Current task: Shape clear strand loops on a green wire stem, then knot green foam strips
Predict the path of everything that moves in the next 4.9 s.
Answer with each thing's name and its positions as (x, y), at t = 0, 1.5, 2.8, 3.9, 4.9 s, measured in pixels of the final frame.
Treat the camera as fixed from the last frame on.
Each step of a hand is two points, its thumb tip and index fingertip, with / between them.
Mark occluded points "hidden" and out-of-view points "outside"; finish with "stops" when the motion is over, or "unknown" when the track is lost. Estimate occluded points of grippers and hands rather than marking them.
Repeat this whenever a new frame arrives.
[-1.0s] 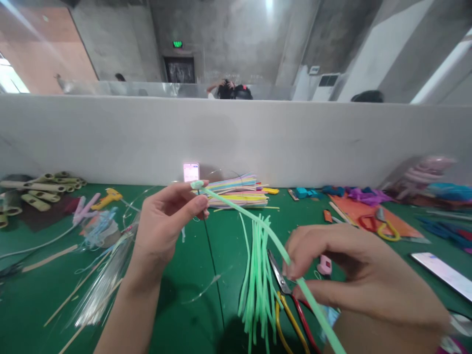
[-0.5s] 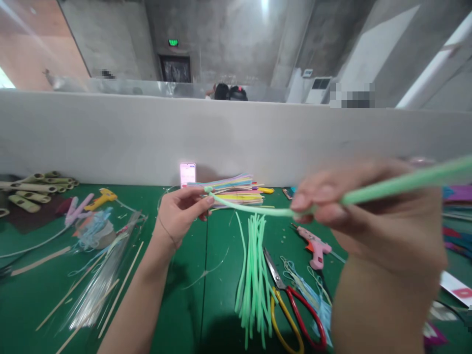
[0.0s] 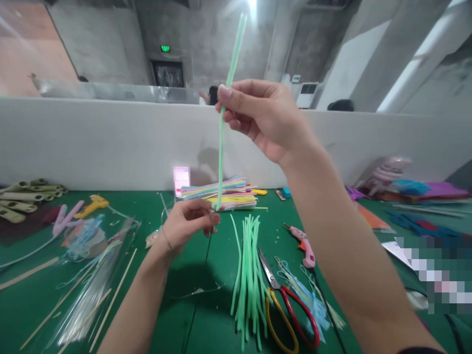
green foam strip knotted on a wire stem with clear strand: (218, 205) (218, 206) (229, 217) (222, 205) (204, 191)
left hand: (222, 220)/(214, 214) (225, 220)/(220, 220) (230, 217)/(236, 221) (227, 213)/(222, 215) (208, 194)/(207, 192)
right hand: (216, 88)/(219, 100) (215, 203)/(219, 199) (242, 206)/(231, 210) unknown

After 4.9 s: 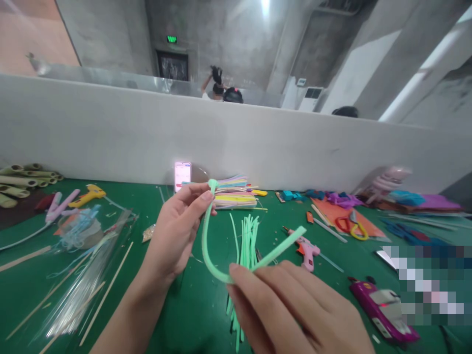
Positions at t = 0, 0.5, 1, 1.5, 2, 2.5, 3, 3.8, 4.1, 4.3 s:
green foam strip knotted on a wire stem with clear strand: (212, 187) (216, 190) (213, 195) (211, 196) (207, 203) (207, 204) (218, 206) (224, 209) (236, 228) (229, 217)
left hand: (217, 191)/(214, 188) (219, 194)/(219, 191) (218, 196)/(217, 198) (219, 197)/(216, 204) (224, 200)/(217, 217) (219, 203)/(218, 223) (218, 199)/(227, 206) (226, 196)/(231, 211) (256, 228)/(243, 221) (247, 218)/(234, 220)
right hand: (242, 280)/(232, 271) (267, 272)/(251, 245) (268, 207)/(258, 229) (258, 186)/(252, 192) (249, 191)/(246, 191) (245, 206)/(231, 207) (235, 227)/(222, 222) (234, 213)/(228, 211) (237, 210)/(234, 215) (248, 208)/(246, 214)

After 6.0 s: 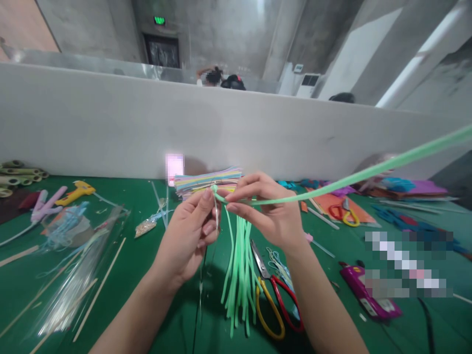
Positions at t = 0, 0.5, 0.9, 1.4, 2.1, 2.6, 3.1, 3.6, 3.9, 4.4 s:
green foam strip knotted on a wire stem with clear strand: (215, 192) (219, 191) (222, 195) (224, 201) (227, 204) (232, 216) (222, 209) (214, 196) (216, 208) (221, 201)
left hand: (219, 189)/(221, 202) (222, 194)/(216, 202) (223, 194)/(223, 203) (228, 202)/(223, 212) (232, 214)/(224, 222) (233, 219)/(233, 229) (227, 218)/(227, 215) (216, 200)/(210, 199) (221, 211)/(216, 214) (224, 204)/(210, 198)
right hand: (226, 205)/(227, 200) (230, 198)/(233, 200) (226, 206)/(227, 207) (233, 203)/(236, 201) (223, 191)/(232, 190) (228, 203)/(237, 198) (222, 199)/(233, 192) (215, 192)/(227, 191) (213, 200)/(222, 196) (217, 192)/(220, 197)

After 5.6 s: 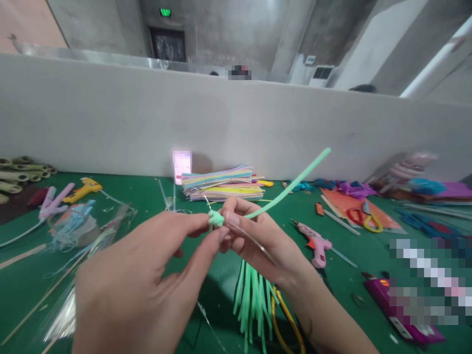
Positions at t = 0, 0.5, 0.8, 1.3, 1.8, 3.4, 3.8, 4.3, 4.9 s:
green foam strip knotted on a wire stem with clear strand: (216, 218) (234, 212) (227, 211) (217, 199) (242, 225) (240, 215) (234, 199) (238, 197) (247, 196)
left hand: (216, 233)/(214, 224) (235, 233)/(251, 213) (228, 213)/(230, 208) (219, 202)/(218, 201) (240, 232)/(251, 228) (222, 217)/(234, 210) (231, 205)/(243, 195) (237, 203)/(249, 201) (243, 209)/(258, 188)
right hand: (225, 217)/(230, 221) (233, 217)/(249, 223) (232, 217)/(240, 216) (272, 218)/(258, 204) (257, 228)/(272, 209) (357, 283)/(332, 248) (249, 211)/(247, 202) (247, 208)/(245, 192) (253, 203)/(252, 193)

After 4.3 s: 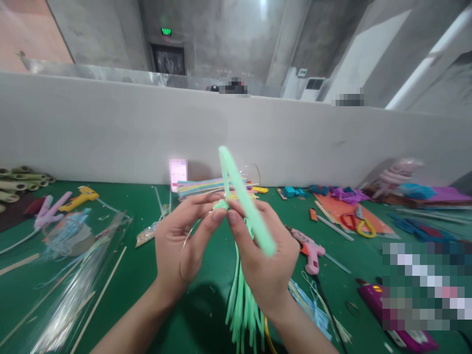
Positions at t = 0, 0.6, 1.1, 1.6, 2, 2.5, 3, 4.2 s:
green foam strip knotted on a wire stem with clear strand: (221, 206) (231, 204) (235, 212) (225, 219) (228, 230) (241, 232) (241, 254) (206, 240)
left hand: (221, 210)/(231, 208) (228, 216)/(240, 197) (225, 213)/(237, 209) (224, 220)/(225, 220) (230, 230)/(229, 233) (218, 233)/(243, 232) (243, 249)/(245, 268) (200, 236)/(204, 250)
right hand: (231, 215)/(226, 201) (235, 210)/(234, 201) (240, 217)/(241, 209) (233, 227)/(225, 220) (237, 234)/(232, 231) (258, 233)/(244, 234) (261, 270)/(244, 262) (276, 298)/(266, 284)

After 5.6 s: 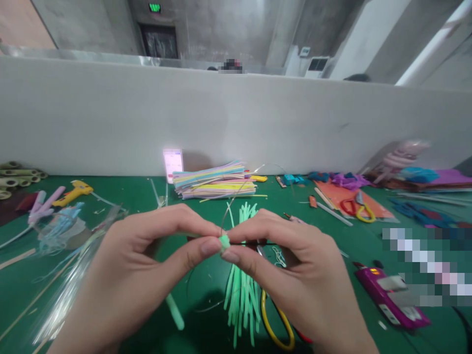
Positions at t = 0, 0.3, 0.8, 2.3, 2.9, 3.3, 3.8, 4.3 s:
green foam strip knotted on a wire stem with clear strand: (224, 243) (225, 256) (230, 227) (248, 183) (250, 182) (256, 180) (259, 178) (231, 214)
left hand: (222, 238)/(225, 247) (219, 244)/(224, 252) (225, 216)/(226, 218) (235, 218)/(231, 213) (239, 226)/(245, 230) (261, 255)/(267, 249) (294, 309)/(310, 283) (221, 222)/(223, 220)
right hand: (221, 247)/(224, 247) (217, 263)/(225, 266) (220, 245)/(233, 233) (251, 191)/(247, 192) (250, 189)/(251, 188) (256, 186)/(258, 188) (259, 184)/(260, 186) (235, 219)/(234, 226)

